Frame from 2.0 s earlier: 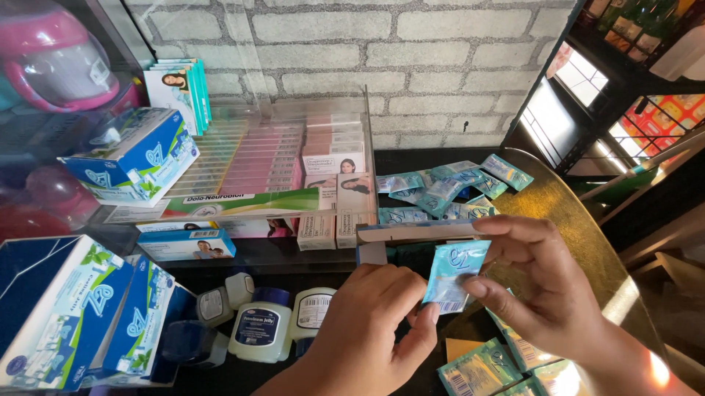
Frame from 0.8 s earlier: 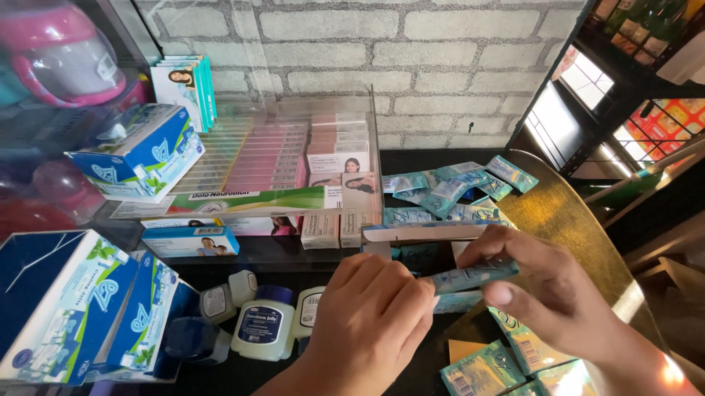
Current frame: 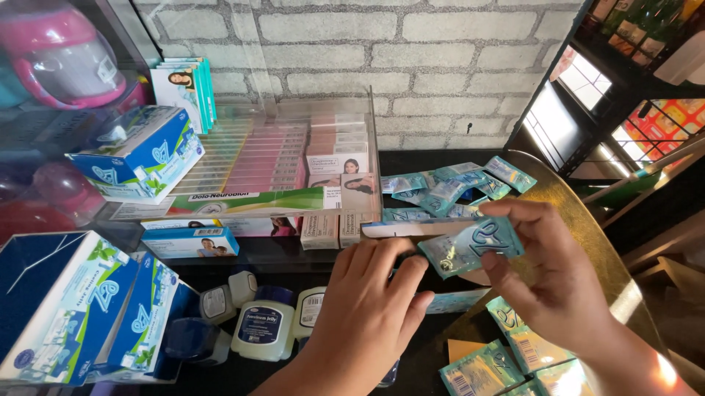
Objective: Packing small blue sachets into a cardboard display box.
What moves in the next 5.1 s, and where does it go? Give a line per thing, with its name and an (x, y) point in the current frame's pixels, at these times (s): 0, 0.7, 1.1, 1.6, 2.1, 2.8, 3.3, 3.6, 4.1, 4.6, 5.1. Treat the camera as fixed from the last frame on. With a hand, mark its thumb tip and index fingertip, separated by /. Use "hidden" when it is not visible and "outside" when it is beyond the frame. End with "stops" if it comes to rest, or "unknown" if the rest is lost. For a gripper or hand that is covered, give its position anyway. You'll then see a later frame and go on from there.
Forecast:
small blue sachet: (470, 246) (453, 265) (447, 268) (440, 264) (425, 275) hidden hidden hidden hidden hidden hidden
open blue cardboard display box: (430, 275) (430, 272) (431, 272) (430, 272) (426, 272) (428, 272) (430, 266) (434, 268) (436, 264) stops
left hand: (428, 303)/(419, 269) (418, 291)/(405, 282) (403, 295)/(412, 255) (399, 295)/(410, 253) (398, 296)/(409, 254) (404, 296)/(416, 259) (435, 318)/(447, 291) (452, 339)/(465, 308) (468, 341)/(470, 307) (464, 325)/(468, 273) (464, 323)/(465, 266)
right hand: (486, 261)/(493, 213) (478, 273)/(465, 255) (466, 281)/(450, 260) (452, 271)/(440, 253) (442, 286)/(425, 267) (431, 304)/(426, 276) (491, 281)/(482, 273) (509, 261)/(507, 254) (491, 275)/(484, 265) (474, 263)/(467, 234) (476, 253)/(454, 221)

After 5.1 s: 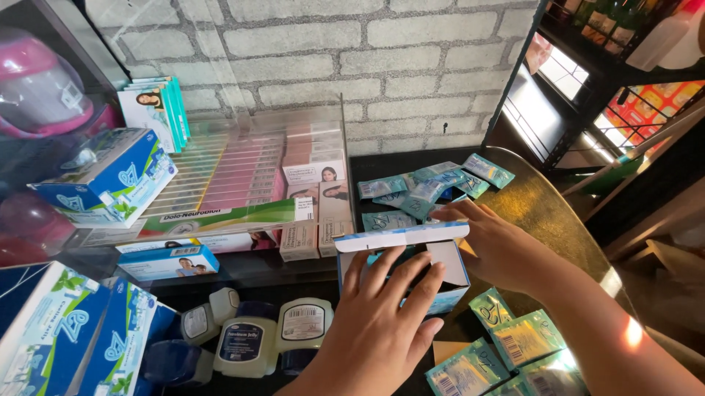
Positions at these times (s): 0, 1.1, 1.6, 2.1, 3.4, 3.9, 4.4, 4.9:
small blue sachet: hidden (460, 233) hidden hidden (471, 271) (470, 269) (469, 266) (475, 272)
left hand: (439, 326)/(436, 269) (437, 326)/(432, 277) (443, 337)/(446, 288) (447, 345)/(450, 297) (444, 343)/(445, 298) (434, 333)/(432, 280) (448, 348)/(448, 295) (462, 355)/(466, 298)
right hand: (453, 253)/(430, 223) (454, 248)/(437, 217) (460, 267)/(459, 246) (459, 256)/(462, 241) (461, 252)/(455, 235) (448, 291)/(423, 268) (463, 279)/(444, 248) (464, 263)/(447, 224)

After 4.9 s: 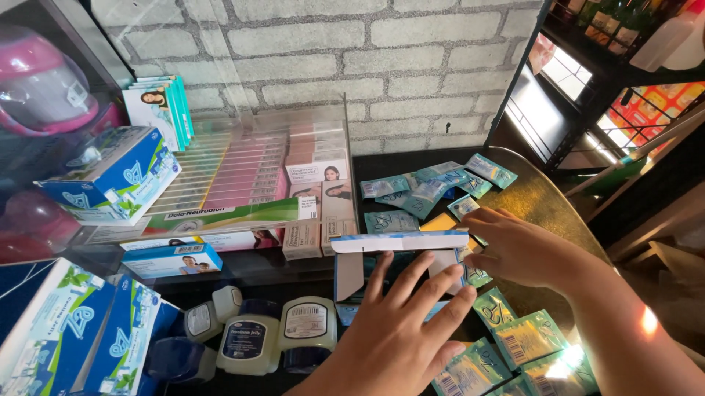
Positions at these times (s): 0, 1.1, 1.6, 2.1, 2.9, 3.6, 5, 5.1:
small blue sachet: (476, 271) (491, 284) (511, 292) (454, 303) (447, 314) (442, 314) (443, 289) (443, 292)
left hand: (463, 353)/(467, 296) (463, 358)/(468, 318) (457, 353)/(464, 309) (454, 343)/(431, 311) (446, 336)/(427, 323) (445, 336)/(427, 320) (412, 314)/(396, 307) (410, 312)/(402, 299)
right hand: (465, 261)/(449, 222) (479, 278)/(480, 263) (505, 276)/(505, 273) (466, 298)/(470, 285) (450, 322)/(455, 306) (446, 325)/(451, 302) (455, 303)/(463, 252) (452, 306)/(442, 258)

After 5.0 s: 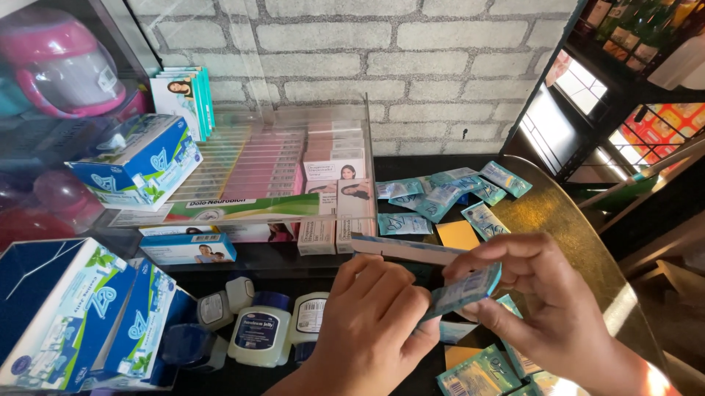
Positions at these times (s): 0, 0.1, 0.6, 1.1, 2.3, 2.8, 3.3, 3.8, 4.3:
small blue sachet: (463, 291) (463, 294) (454, 294) (443, 286) (423, 298) (428, 294) (409, 286) hidden hidden
left hand: (431, 314)/(416, 306) (429, 312)/(422, 298) (420, 306)/(416, 272) (406, 294)/(394, 284) (386, 297)/(393, 282) (383, 297)/(388, 274) (384, 292)/(388, 271) (389, 301)/(390, 273) (414, 313)/(415, 290)
right hand: (473, 306)/(484, 256) (470, 309)/(463, 260) (479, 300)/(458, 276) (471, 302)/(448, 272) (439, 297)/(411, 282) (465, 299)/(422, 285) (424, 296)/(410, 262) (413, 298)/(402, 271) (444, 311)/(421, 275)

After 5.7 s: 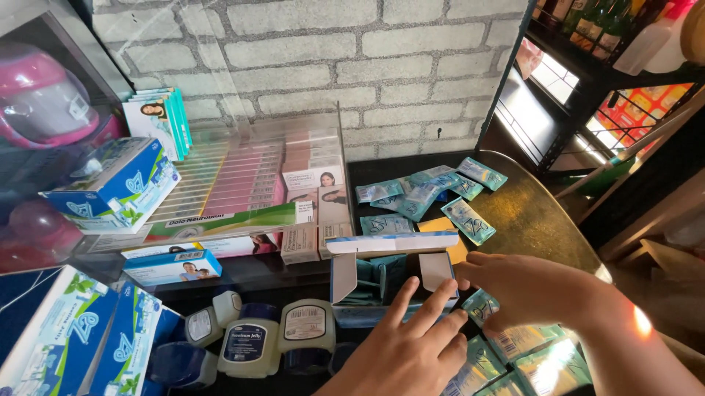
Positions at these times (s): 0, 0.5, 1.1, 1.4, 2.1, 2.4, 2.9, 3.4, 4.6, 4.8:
small blue sachet: (480, 307) (480, 304) (485, 291) (486, 273) (446, 302) (444, 304) (436, 304) (439, 300) (432, 300) (434, 301)
left hand: (457, 368)/(451, 345) (456, 366)/(449, 346) (461, 371)/(465, 341) (461, 356)/(468, 324) (447, 331)/(432, 312) (437, 327)/(421, 317) (433, 331)/(419, 311) (426, 332)/(412, 320) (411, 330)/(400, 314) (410, 338)/(403, 305)
right hand: (491, 337)/(454, 283) (486, 322)/(464, 291) (479, 274)/(485, 265) (503, 250)/(502, 235) (466, 283)/(468, 268) (458, 298)/(456, 279) (443, 305)/(444, 286) (445, 316)/(443, 282) (441, 326)/(442, 252) (425, 355)/(415, 258)

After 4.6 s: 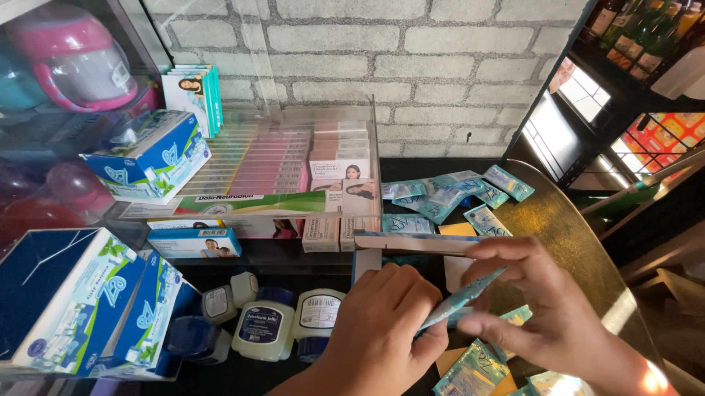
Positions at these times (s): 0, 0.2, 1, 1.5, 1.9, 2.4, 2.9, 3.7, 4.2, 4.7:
small blue sachet: (460, 299) (462, 300) (459, 301) (474, 288) (466, 274) (469, 268) (472, 264) (452, 284) (464, 270) (467, 287)
left hand: (436, 327)/(427, 309) (434, 334)/(432, 300) (454, 345)/(434, 295) (455, 348)/(436, 290) (439, 321)/(433, 298) (427, 312)/(435, 300) (430, 304)/(435, 288) (438, 331)/(432, 302) (430, 316)/(415, 281) (419, 301)/(404, 294)
right hand: (467, 325)/(474, 252) (448, 353)/(446, 255) (447, 340)/(448, 250) (466, 313)/(451, 246) (455, 308)/(458, 241) (460, 296)/(451, 260) (473, 287)/(465, 270) (453, 306)/(447, 271) (451, 288)/(453, 256) (449, 299)/(453, 284)

